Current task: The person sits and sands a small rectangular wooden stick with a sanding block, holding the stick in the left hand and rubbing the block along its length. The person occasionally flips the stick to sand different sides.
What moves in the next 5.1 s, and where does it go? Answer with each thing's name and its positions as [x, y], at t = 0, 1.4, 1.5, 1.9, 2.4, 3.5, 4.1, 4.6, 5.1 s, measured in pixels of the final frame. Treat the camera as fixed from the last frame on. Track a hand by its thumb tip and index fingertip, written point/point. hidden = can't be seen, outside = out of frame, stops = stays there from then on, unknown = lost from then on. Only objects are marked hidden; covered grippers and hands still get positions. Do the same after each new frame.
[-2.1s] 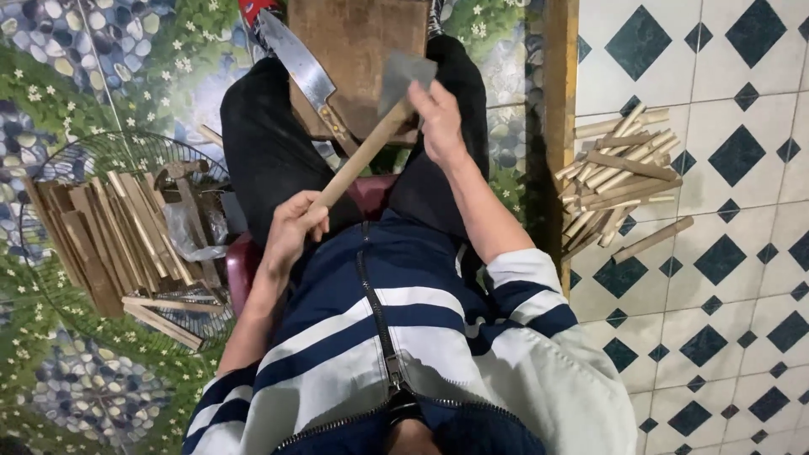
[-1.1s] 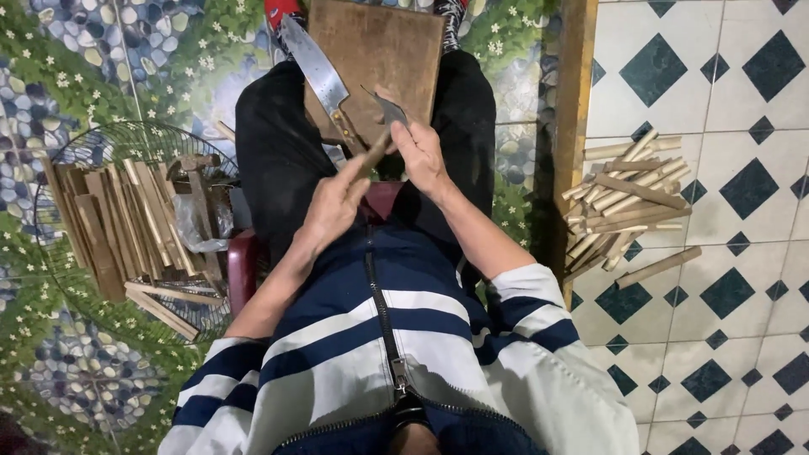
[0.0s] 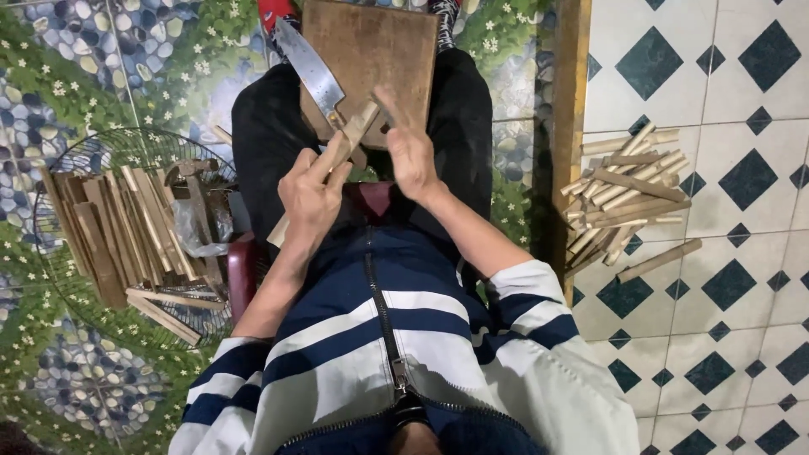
flat wooden stick: [325, 171] [321, 175] [321, 182] [331, 171] [342, 180] [324, 188] [317, 183] [318, 182] [332, 169]
gray sandpaper piece: [386, 114] [376, 119] [375, 118] [404, 97] [400, 92] [375, 108] [371, 112] [382, 112] [398, 100]
left hand: [343, 163]/[337, 135] [344, 156]/[340, 130] [348, 159]/[347, 134] [353, 161]/[350, 134] [363, 176]/[363, 148] [363, 172]/[361, 143] [345, 162]/[346, 134] [353, 163]/[347, 135] [356, 160]/[347, 131]
right hand: [390, 132]/[378, 93] [383, 137]/[376, 91] [383, 136]/[375, 93] [415, 110]/[402, 72] [413, 102]/[400, 68] [380, 123]/[371, 89] [384, 126]/[374, 95] [388, 126]/[376, 90] [409, 115]/[391, 79]

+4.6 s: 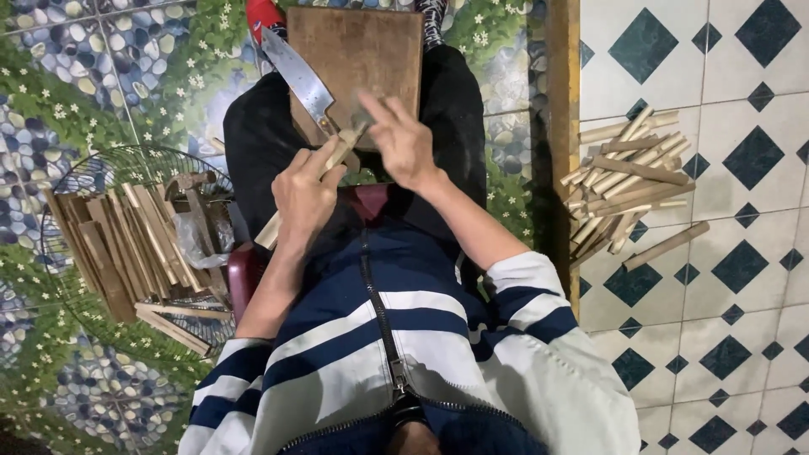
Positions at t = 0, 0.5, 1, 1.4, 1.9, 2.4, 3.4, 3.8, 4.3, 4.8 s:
flat wooden stick: [308, 187] [322, 174] [332, 175] [332, 185] [327, 181] [326, 179] [339, 176] [335, 195] stops
gray sandpaper piece: [367, 114] [382, 101] [392, 91] [374, 98] [364, 107] [362, 114] [394, 92] [359, 110] [358, 117] [371, 114]
left hand: [343, 167]/[335, 139] [346, 163]/[334, 135] [355, 171]/[347, 142] [364, 176]/[356, 147] [356, 166]/[349, 139] [346, 157]/[346, 141] [342, 160]/[356, 146] [349, 170]/[353, 148] [342, 158]/[347, 137] [342, 157]/[351, 136]
right hand: [373, 127]/[359, 92] [393, 115]/[373, 80] [405, 94]/[392, 65] [387, 108]/[372, 78] [377, 125]/[365, 86] [369, 134]/[358, 95] [410, 88]/[386, 70] [375, 122]/[363, 86] [368, 139]/[362, 98] [381, 131]/[370, 85]

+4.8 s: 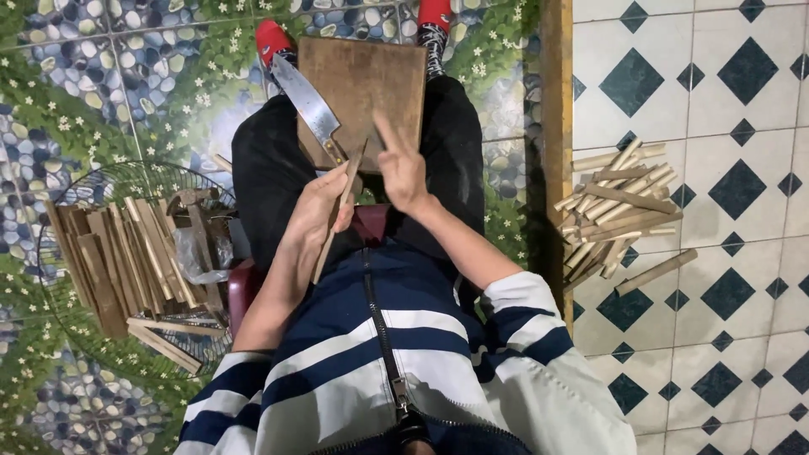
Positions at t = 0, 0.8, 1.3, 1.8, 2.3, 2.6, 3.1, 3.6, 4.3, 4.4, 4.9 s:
flat wooden stick: [339, 210] [344, 217] [336, 210] [330, 199] [353, 195] [349, 197] [332, 199] [327, 186] [322, 188] [321, 196] [339, 191]
gray sandpaper piece: [377, 136] [367, 131] [359, 141] [360, 141] [387, 128] [385, 144] [370, 155] [372, 111] [360, 149] [343, 146] [356, 131]
left hand: [346, 176]/[356, 157] [355, 186]/[359, 165] [345, 175]/[344, 157] [347, 176]/[342, 158] [357, 189]/[370, 191] [348, 190]/[361, 200] [338, 181]/[345, 203] [332, 174]/[334, 192] [329, 173]/[338, 191] [329, 176]/[335, 193] [356, 197]/[356, 188]
right hand: [386, 153]/[376, 110] [383, 143]/[373, 104] [365, 158]/[359, 120] [361, 157]/[359, 124] [395, 134]/[381, 144] [392, 156]/[376, 160] [375, 185]/[370, 123] [381, 122]/[377, 84] [369, 170]/[367, 122] [353, 169]/[348, 121] [364, 118]/[346, 109]

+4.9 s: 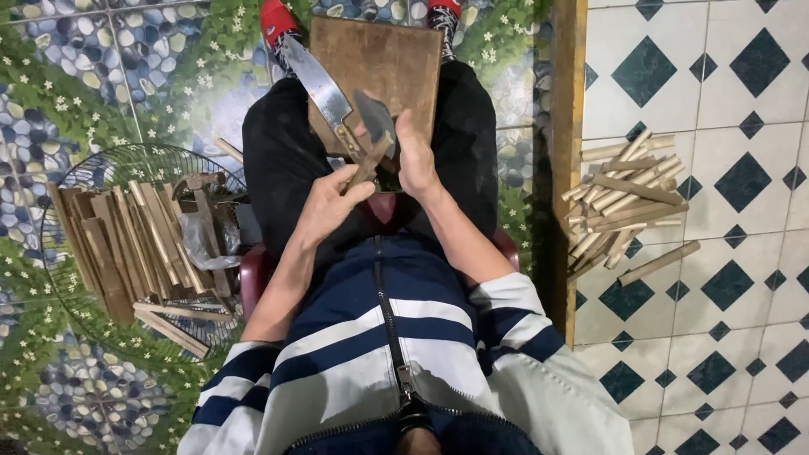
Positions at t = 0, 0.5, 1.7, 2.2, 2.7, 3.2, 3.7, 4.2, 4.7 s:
gray sandpaper piece: [374, 120] [391, 126] [389, 112] [369, 130] [384, 115] [383, 94] [385, 98] [403, 132] [400, 141]
left hand: [370, 187]/[370, 177] [359, 170]/[363, 188] [363, 174]/[355, 207] [358, 177]/[351, 209] [355, 176]/[347, 197] [355, 177]/[351, 197] [358, 180]/[351, 200] [354, 181]/[355, 195] [356, 184]/[358, 175]
right hand: [384, 106]/[363, 96] [416, 131]/[384, 106] [417, 98]/[385, 112] [383, 152]/[379, 104] [397, 147]/[392, 95] [398, 119]/[387, 71] [414, 82]/[378, 63] [379, 161]/[387, 155] [372, 177]/[373, 162]

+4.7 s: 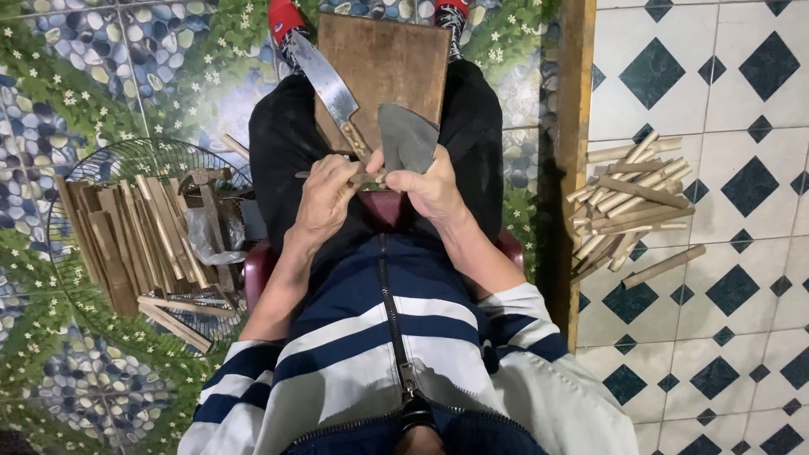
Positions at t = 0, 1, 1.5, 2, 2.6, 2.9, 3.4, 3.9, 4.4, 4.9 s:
flat wooden stick: [346, 178] [284, 155] [310, 179] [306, 213] [317, 199] [318, 202] [310, 208] [314, 201] [336, 171] [345, 172]
gray sandpaper piece: [407, 139] [409, 123] [403, 124] [364, 142] [362, 132] [364, 119] [353, 131] [358, 133] [384, 100] [384, 69]
left hand: [362, 181]/[364, 172] [312, 137]/[338, 121] [358, 179]/[352, 147] [353, 171]/[347, 168] [354, 166]/[340, 146] [352, 173]/[347, 154] [351, 169]/[348, 159] [344, 173]/[341, 173] [366, 167]/[351, 147] [367, 174]/[356, 146]
right hand: [378, 174]/[379, 160] [386, 153]/[376, 120] [380, 146]/[374, 138] [350, 168]/[355, 115] [362, 159]/[365, 97] [345, 139]/[348, 93] [345, 156]/[350, 111] [364, 148]/[364, 111] [395, 114]/[395, 76] [402, 83]/[397, 48]

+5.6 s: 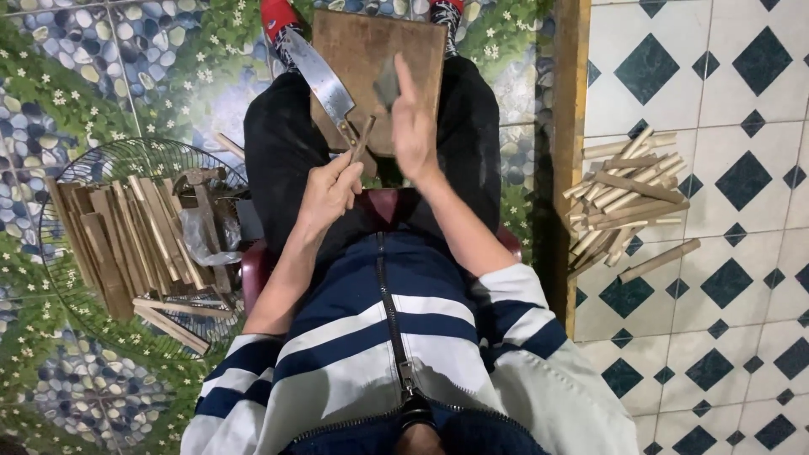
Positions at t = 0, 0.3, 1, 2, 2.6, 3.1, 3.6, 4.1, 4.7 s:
flat wooden stick: [344, 174] [338, 180] [343, 185] [272, 121] [319, 155] [349, 171] [354, 181] [347, 185] [347, 184]
gray sandpaper piece: [388, 83] [353, 122] [353, 111] [388, 128] [394, 116] [418, 91] [382, 82] [369, 106] [369, 104]
left hand: [359, 164]/[359, 188] [355, 166]/[359, 183] [361, 170]/[353, 193] [242, 101]/[245, 92] [292, 134]/[218, 103] [360, 169]/[364, 165] [366, 175]/[366, 169] [361, 174]/[361, 164] [361, 171]/[357, 144]
right hand: [403, 99]/[402, 58] [341, 145]/[349, 99] [353, 123]/[358, 79] [370, 139]/[376, 148] [377, 150]/[372, 118] [405, 103]/[419, 64] [375, 85]/[382, 50] [361, 122]/[371, 77] [368, 116]/[371, 77]

